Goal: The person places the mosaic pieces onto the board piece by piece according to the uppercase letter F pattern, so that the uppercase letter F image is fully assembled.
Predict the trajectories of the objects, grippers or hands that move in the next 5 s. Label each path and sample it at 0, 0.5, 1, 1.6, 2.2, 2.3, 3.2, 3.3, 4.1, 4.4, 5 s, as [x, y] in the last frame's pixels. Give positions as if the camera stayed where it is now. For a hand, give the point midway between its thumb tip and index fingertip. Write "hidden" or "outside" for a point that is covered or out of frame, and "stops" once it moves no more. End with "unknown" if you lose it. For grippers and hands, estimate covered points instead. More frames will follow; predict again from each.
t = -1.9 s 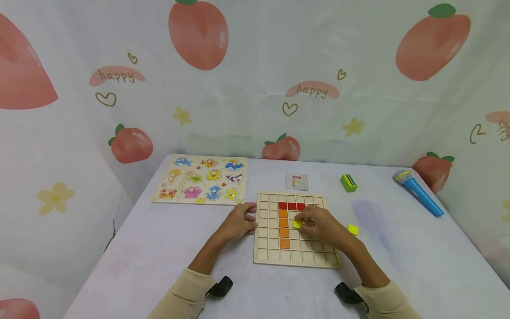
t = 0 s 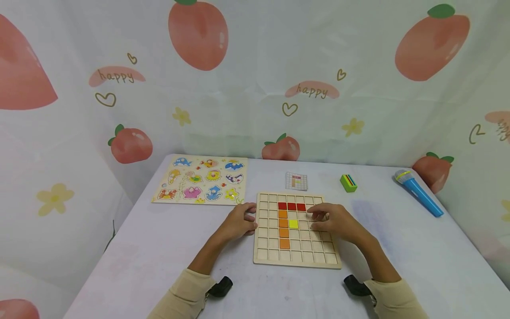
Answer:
yellow square mosaic tile: [353, 230] [353, 230] [353, 230] [351, 228] [352, 228] [352, 226] [350, 222] [349, 221] [332, 216] [326, 217] [315, 219]
right hand: [307, 222] [320, 219] [331, 222] [343, 226] [349, 227] [349, 226] [351, 225] [349, 224] [332, 220] [325, 220] [314, 222]

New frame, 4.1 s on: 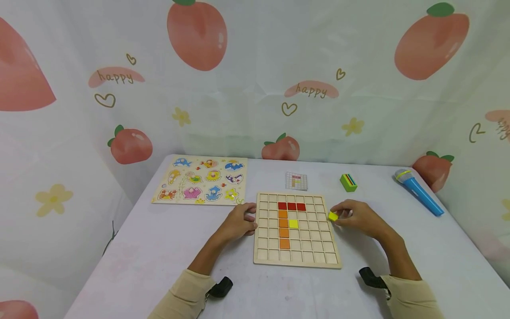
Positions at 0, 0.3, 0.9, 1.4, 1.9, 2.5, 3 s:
yellow square mosaic tile: [332, 216] [326, 217] [315, 219] [309, 223] [305, 224] stops
right hand: [332, 220] [325, 220] [314, 222] [306, 225] stops

